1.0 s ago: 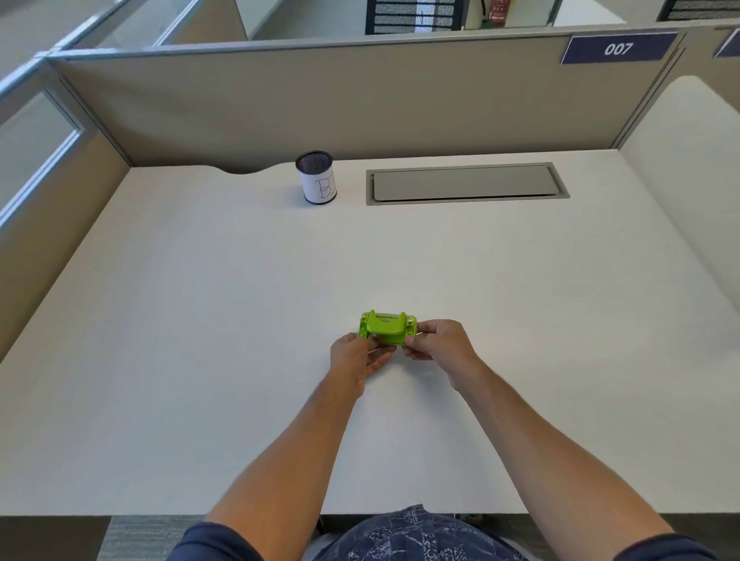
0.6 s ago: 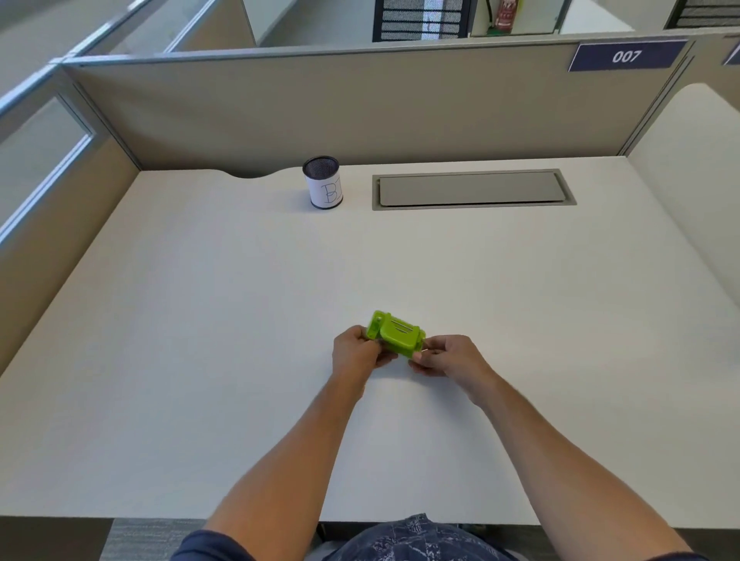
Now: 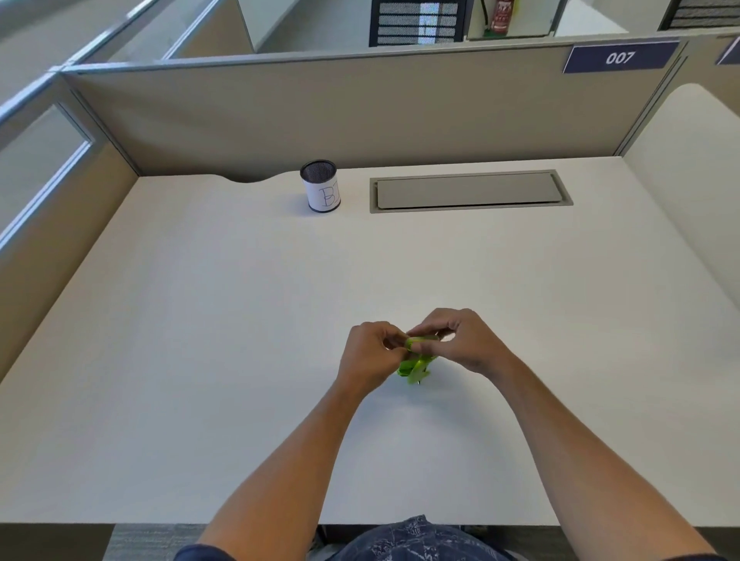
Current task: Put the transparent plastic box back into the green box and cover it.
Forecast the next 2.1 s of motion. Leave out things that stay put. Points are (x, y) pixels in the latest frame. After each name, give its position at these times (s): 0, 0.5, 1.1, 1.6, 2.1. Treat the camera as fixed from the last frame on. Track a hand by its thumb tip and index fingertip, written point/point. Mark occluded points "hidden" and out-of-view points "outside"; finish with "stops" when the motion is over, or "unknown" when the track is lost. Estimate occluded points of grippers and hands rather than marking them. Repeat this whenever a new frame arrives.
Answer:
green plastic box: (416, 362) (413, 361) (416, 353) (397, 352) (390, 360)
left hand: (409, 354)/(413, 349) (409, 347)/(410, 343) (399, 350)/(395, 345) (391, 363)/(375, 362) (390, 376)/(383, 356)
right hand: (412, 350)/(410, 336) (410, 344)/(411, 335) (423, 327)/(419, 329) (413, 363)/(398, 344) (414, 358)/(395, 350)

